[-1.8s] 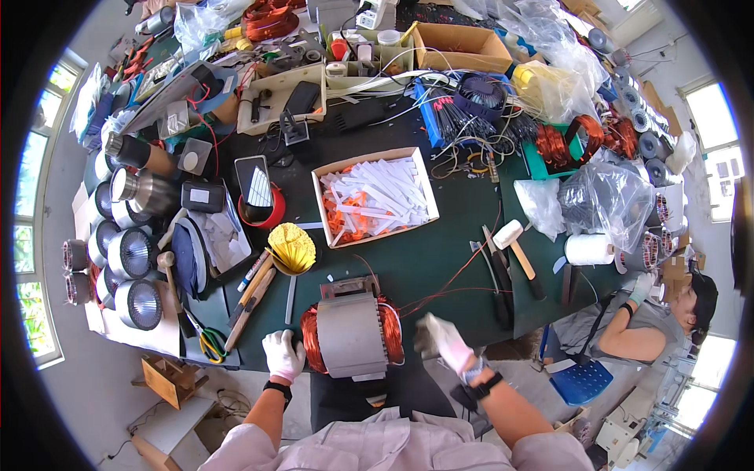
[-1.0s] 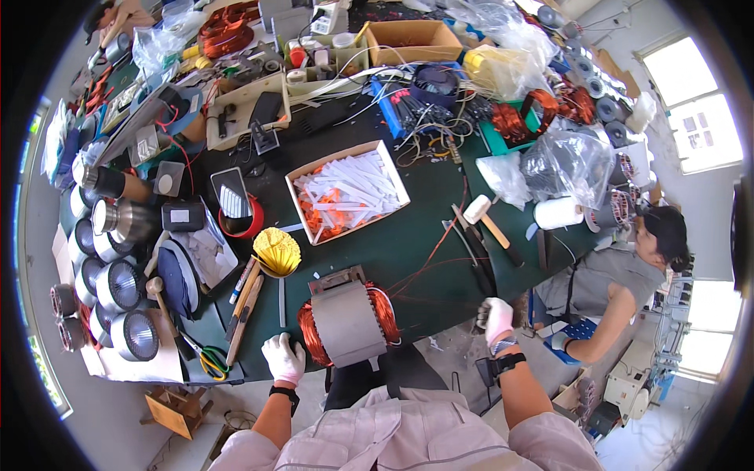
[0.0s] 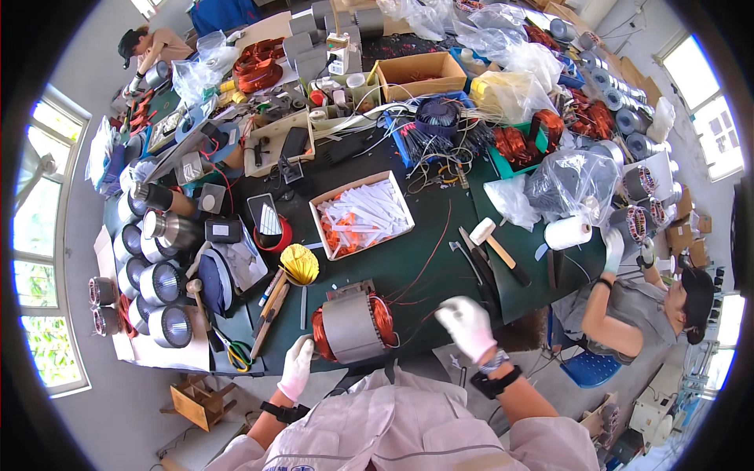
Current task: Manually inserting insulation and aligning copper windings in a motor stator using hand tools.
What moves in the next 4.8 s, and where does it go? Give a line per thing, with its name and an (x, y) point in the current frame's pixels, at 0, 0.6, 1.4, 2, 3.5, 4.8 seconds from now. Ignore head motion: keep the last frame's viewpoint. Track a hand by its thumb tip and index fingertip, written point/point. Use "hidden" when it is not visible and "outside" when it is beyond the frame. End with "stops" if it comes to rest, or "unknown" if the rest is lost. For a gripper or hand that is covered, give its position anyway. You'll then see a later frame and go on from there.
gray stator with copper windings: (352, 327) (378, 331) (438, 315) (452, 305) (455, 308) (394, 314)
metal cradle stand: (350, 290) (350, 290) (356, 305) (247, 368) (214, 352) (214, 352)
left hand: (310, 342)/(317, 339) (346, 336)/(348, 339) (376, 339)/(372, 329) (285, 375)/(266, 372) (280, 341)/(275, 330) (368, 337)/(371, 336)
right hand: (440, 313)/(445, 308) (400, 316)/(399, 322) (463, 285)/(456, 293) (464, 265)/(458, 268) (480, 274)/(474, 277) (437, 322)/(443, 320)

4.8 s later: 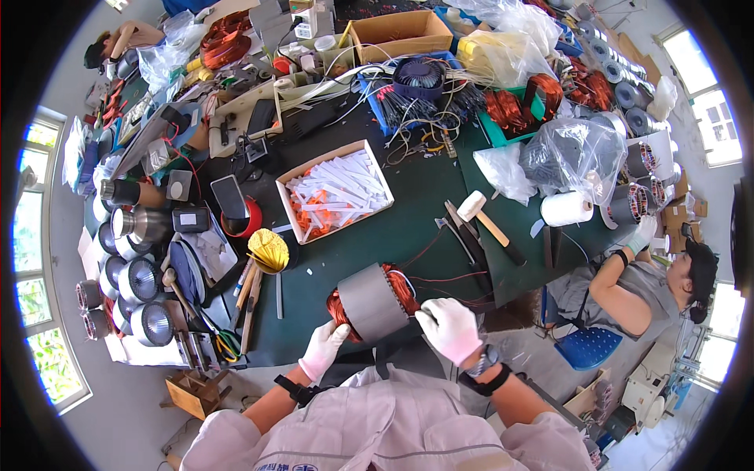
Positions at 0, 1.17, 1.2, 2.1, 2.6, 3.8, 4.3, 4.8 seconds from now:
gray stator with copper windings: (372, 303) (394, 297) (393, 298) (381, 301) (345, 300) (374, 310) (369, 304) (357, 277)
long flat black and cream striking bar: (158, 258) (158, 258) (158, 258) (142, 291) (360, 288) (411, 288) (399, 278) (402, 267)
left hand: (347, 327)/(351, 323) (178, 276)/(182, 274) (172, 280)/(173, 277) (169, 336)/(173, 327) (310, 363)/(324, 333) (357, 337)/(354, 330) (350, 326)/(349, 318) (330, 291)/(334, 284)
right hand: (420, 311)/(427, 308) (430, 277)/(431, 279) (429, 277)/(430, 279) (424, 283)/(429, 275) (321, 336)/(326, 311) (417, 339)/(430, 328) (420, 324)/(431, 316) (407, 311)/(418, 302)

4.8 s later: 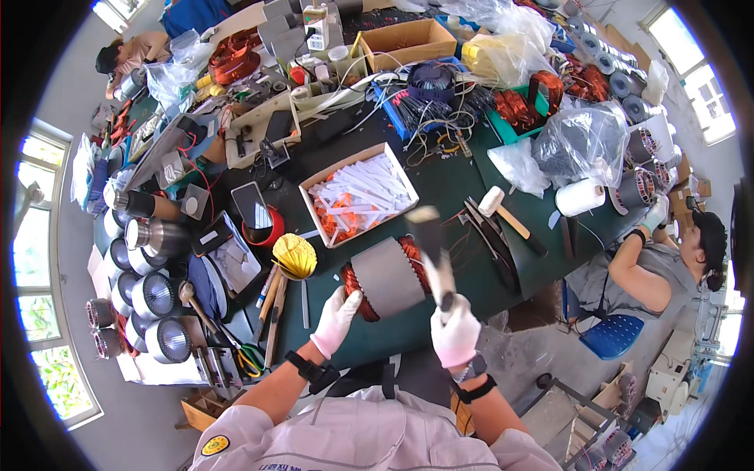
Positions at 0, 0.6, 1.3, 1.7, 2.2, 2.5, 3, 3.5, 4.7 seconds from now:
gray stator with copper windings: (386, 278) (374, 257) (400, 317) (388, 303) (376, 282) (370, 274) (385, 311) (381, 310) (416, 314)
long flat black and cream striking bar: (435, 259) (441, 228) (424, 270) (416, 275) (419, 243) (418, 228) (409, 257) (407, 272) (481, 247)
left hand: (360, 294)/(363, 289) (361, 289)/(356, 269) (365, 323)/(379, 328) (349, 298)/(367, 303) (359, 310)/(362, 295) (350, 302)/(355, 288) (350, 316)/(367, 315) (346, 317)/(363, 312) (422, 282)/(419, 267)
right hand: (439, 308)/(450, 298) (431, 278)/(444, 264) (450, 328)/(460, 312) (442, 324)/(453, 312) (426, 299)/(437, 288) (420, 284)/(432, 268) (426, 314)/(430, 290) (430, 321)/(439, 310) (446, 331)/(427, 356)

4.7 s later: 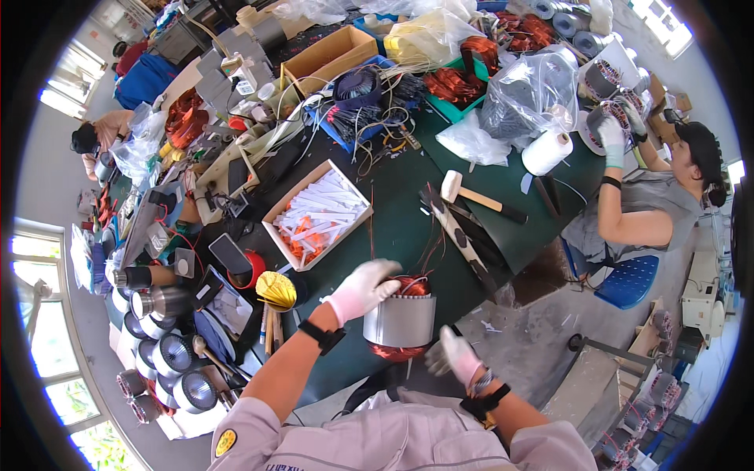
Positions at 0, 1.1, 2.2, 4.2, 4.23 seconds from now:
gray stator with copper windings: (399, 318) (419, 324) (401, 308) (388, 294) (388, 293)
long flat black and cream striking bar: (459, 238) (459, 238) (459, 238) (422, 231) (422, 227)
left hand: (397, 285)/(394, 270) (414, 368)/(412, 340) (390, 340)/(392, 334) (373, 322)/(381, 315) (375, 323)/(382, 314)
right hand: (444, 325)/(432, 353) (431, 289)/(447, 297) (434, 285)/(439, 279) (441, 285)/(446, 272) (437, 283)/(440, 271)

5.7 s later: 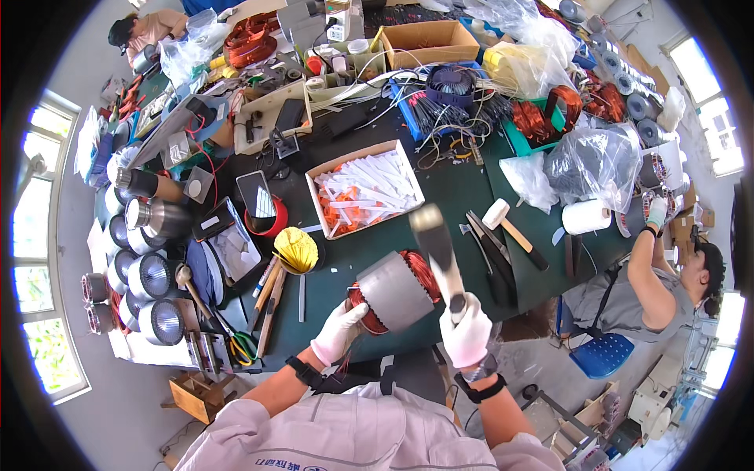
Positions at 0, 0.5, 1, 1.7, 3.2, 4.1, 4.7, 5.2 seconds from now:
gray stator with copper windings: (395, 292) (385, 280) (391, 304) (380, 288) (377, 296) (389, 298) (391, 304) (385, 303)
long flat black and cream striking bar: (441, 259) (430, 242) (424, 246) (414, 254) (416, 261) (443, 259) stops
left hand: (361, 300)/(374, 293) (365, 309)/(372, 298) (354, 311)/(370, 314) (344, 290)/(362, 291) (337, 299)/(358, 301) (334, 353)/(329, 351) (360, 353)/(361, 350) (357, 338)/(359, 319)
right hand: (446, 310)/(458, 298) (443, 290)/(452, 274) (443, 308)/(453, 281) (429, 308)/(441, 293) (436, 313)/(445, 304) (412, 272)/(416, 274) (412, 284)/(418, 283) (411, 289)/(406, 285)

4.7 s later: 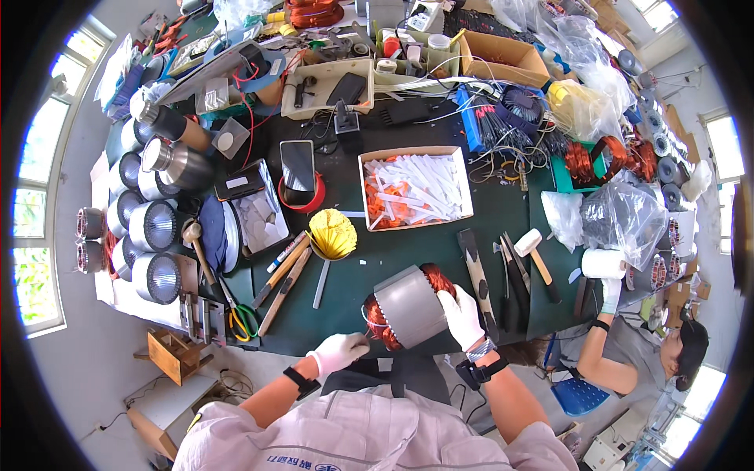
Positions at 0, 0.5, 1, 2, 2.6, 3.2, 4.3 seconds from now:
gray stator with copper windings: (410, 306) (408, 306) (430, 315) (427, 310) (429, 314) (464, 310) (465, 314)
round pad covered in navy cloth: (220, 234) (220, 234) (220, 234) (220, 234) (240, 272) (377, 304) (377, 304)
long tapered wooden stick: (284, 291) (284, 291) (284, 291) (284, 291) (284, 291) (284, 291) (268, 311)
left hand: (366, 349)/(367, 346) (373, 336)/(375, 316) (374, 296)/(360, 286) (241, 282)/(258, 280) (237, 305)/(240, 292) (340, 294)/(327, 284) (317, 272)/(315, 254)
right hand: (439, 292)/(442, 292) (438, 297)/(432, 292) (423, 350)/(424, 329) (454, 317)/(464, 303) (456, 319)/(466, 309) (491, 318)/(499, 309) (494, 321)/(500, 314)

